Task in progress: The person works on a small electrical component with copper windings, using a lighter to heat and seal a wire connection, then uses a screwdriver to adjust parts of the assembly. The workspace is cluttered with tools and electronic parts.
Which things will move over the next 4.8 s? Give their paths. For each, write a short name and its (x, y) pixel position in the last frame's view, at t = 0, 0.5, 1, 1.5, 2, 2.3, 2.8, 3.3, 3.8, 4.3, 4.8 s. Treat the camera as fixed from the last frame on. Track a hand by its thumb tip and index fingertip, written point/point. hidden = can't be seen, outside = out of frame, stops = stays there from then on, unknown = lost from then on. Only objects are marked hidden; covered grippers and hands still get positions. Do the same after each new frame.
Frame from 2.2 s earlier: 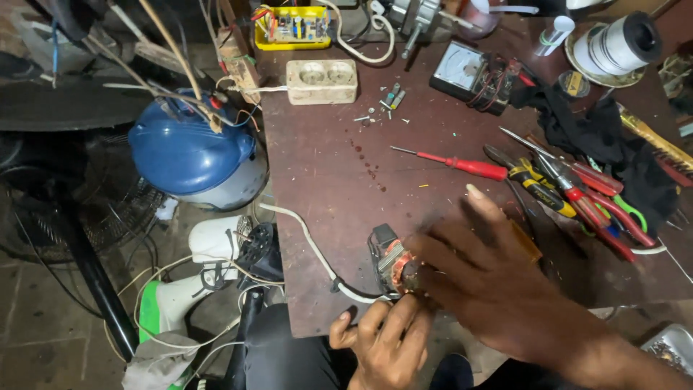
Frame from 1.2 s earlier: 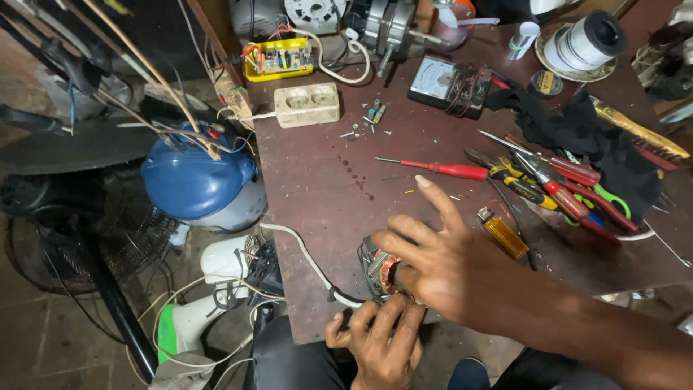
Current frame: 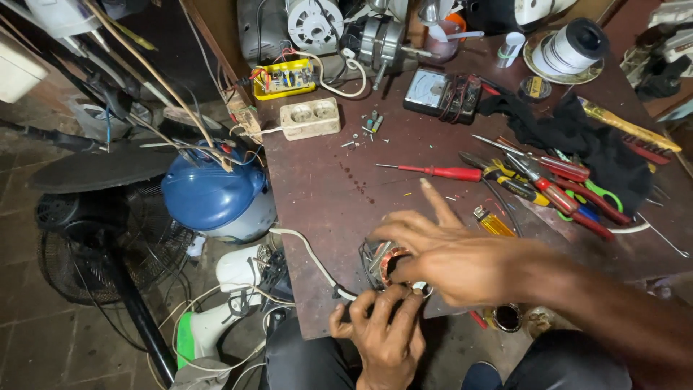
motor stator with copper windings: (394, 266) (406, 269) (409, 273) (412, 275) (417, 274) (417, 274) (421, 278) (416, 281) (409, 280) (411, 280) (438, 295)
left hand: (409, 302)/(420, 298) (421, 309)/(429, 304) (432, 311)/(436, 312) (429, 310)/(433, 307) (436, 303)/(423, 285) (430, 303)/(423, 287) (433, 305)/(423, 283) (428, 310)/(434, 303) (430, 307)/(428, 299) (431, 307)/(429, 302) (423, 324)/(440, 323)
right hand: (454, 283)/(402, 287) (426, 304)/(433, 291) (427, 304)/(423, 301) (438, 311)/(443, 300) (438, 319)/(446, 302) (430, 318)/(437, 308) (472, 344)/(476, 354) (491, 345)/(489, 351) (474, 328)/(470, 332) (471, 331)/(472, 336) (473, 314)/(470, 316)

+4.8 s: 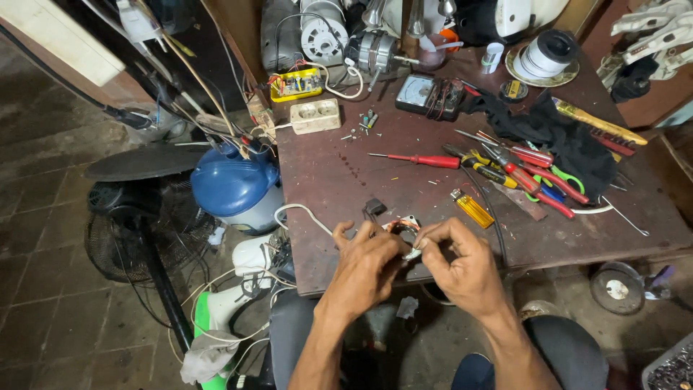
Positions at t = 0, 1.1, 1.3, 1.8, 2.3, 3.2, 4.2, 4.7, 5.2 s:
motor stator with copper windings: (403, 233) (408, 239) (408, 239) (410, 240) (410, 242) (403, 243) (405, 241) (405, 243) (410, 251)
left hand: (392, 261)/(404, 257) (414, 257)/(412, 259) (412, 258)/(412, 258) (415, 257)/(413, 258) (411, 259)/(411, 259) (388, 222)/(387, 225) (389, 221)/(385, 226) (397, 225)/(391, 226) (406, 258)/(403, 259)
right hand: (427, 244)/(425, 247) (443, 254)/(432, 233) (443, 256)/(434, 229) (458, 270)/(446, 260) (457, 275)/(448, 272) (425, 240)/(418, 233) (432, 242)/(435, 232) (421, 248)/(425, 234) (420, 270)/(430, 266)

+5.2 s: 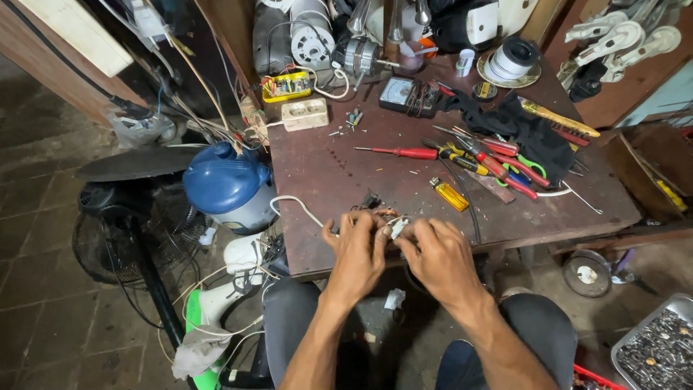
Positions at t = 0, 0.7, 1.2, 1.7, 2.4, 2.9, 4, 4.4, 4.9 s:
motor stator with copper windings: (391, 225) (388, 225) (391, 225) (387, 221) (388, 220) (385, 218) (377, 212) (384, 210) (389, 211)
left hand: (387, 231)/(384, 233) (385, 243)/(390, 245) (387, 244)/(391, 244) (386, 246)/(390, 240) (387, 242)/(392, 238) (384, 231)/(385, 231) (384, 228)/(384, 227) (394, 227)/(396, 229) (400, 233)/(402, 229)
right hand: (400, 242)/(409, 237) (400, 245)/(412, 238) (409, 252)/(421, 230) (404, 248)/(413, 240) (401, 251)/(404, 246) (406, 259)/(408, 239) (384, 208)/(392, 217) (405, 220)/(404, 223) (409, 220)/(409, 222)

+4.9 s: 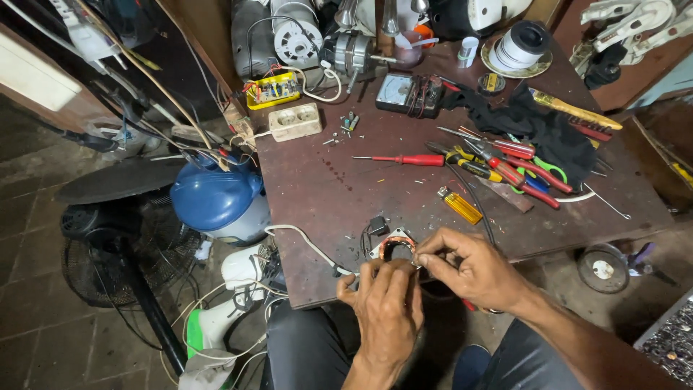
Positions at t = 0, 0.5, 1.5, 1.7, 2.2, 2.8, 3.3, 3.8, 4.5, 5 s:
left hand: (412, 276)/(414, 272) (421, 273)/(423, 274) (417, 270)/(420, 283) (421, 275)/(424, 277) (411, 275)/(410, 287) (400, 276)/(410, 286) (392, 299)/(387, 317) (404, 316)/(412, 315) (395, 322)/(412, 315) (417, 309)/(421, 309)
right hand: (420, 260)/(421, 261) (429, 268)/(422, 263) (429, 266)/(431, 274) (417, 262)/(423, 265) (420, 278)/(407, 276) (424, 294)/(418, 267) (437, 267)/(440, 275) (413, 252)/(421, 256) (415, 241)/(416, 249) (427, 280)/(423, 265)

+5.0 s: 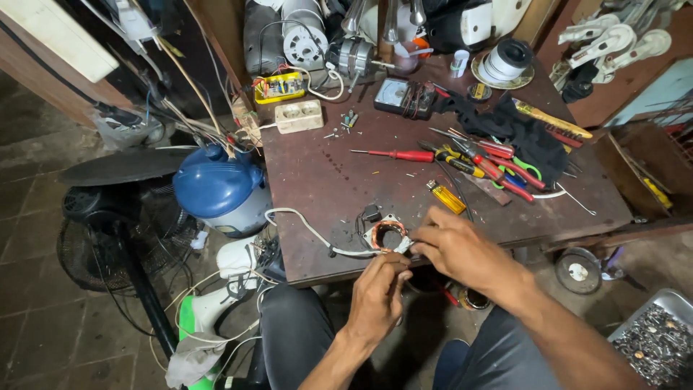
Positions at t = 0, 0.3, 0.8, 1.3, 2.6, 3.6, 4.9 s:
left hand: (403, 270)/(407, 269) (406, 271)/(405, 269) (385, 266)/(387, 267) (404, 259)/(383, 251) (393, 257)/(373, 254) (373, 242)/(378, 239) (352, 250)/(354, 242)
right hand: (413, 249)/(410, 238) (412, 247)/(422, 248) (410, 244)/(413, 252) (406, 270)/(396, 252) (407, 262)/(405, 255) (417, 280)/(415, 285) (478, 239)/(476, 224)

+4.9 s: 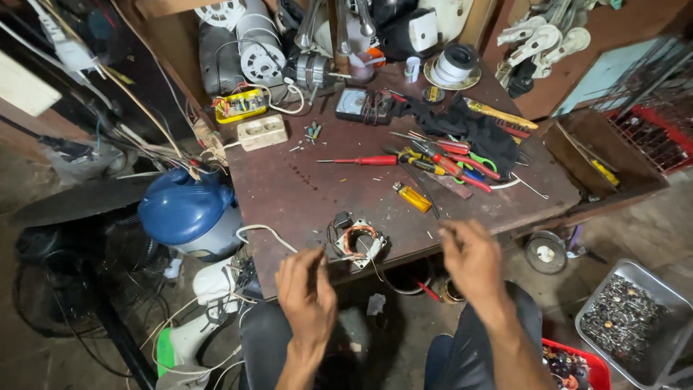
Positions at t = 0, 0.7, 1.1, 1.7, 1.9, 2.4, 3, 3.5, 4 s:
yellow lighter: (413, 196) (407, 200) (423, 220) (415, 261) (412, 267) (399, 292) (374, 287) (373, 293) (372, 296)
left hand: (323, 261)/(323, 252) (382, 272)/(371, 251) (349, 282)/(358, 262) (360, 267)/(359, 262) (361, 268)/(361, 273) (360, 271)/(356, 267) (357, 278)/(348, 277) stops
right hand: (443, 234)/(440, 221) (411, 210)/(412, 191) (420, 230)/(426, 216) (412, 266)/(416, 258) (409, 273)/(411, 264) (395, 292)/(395, 259) (375, 284)/(381, 273) (376, 283)/(374, 271) (372, 281)/(360, 275)

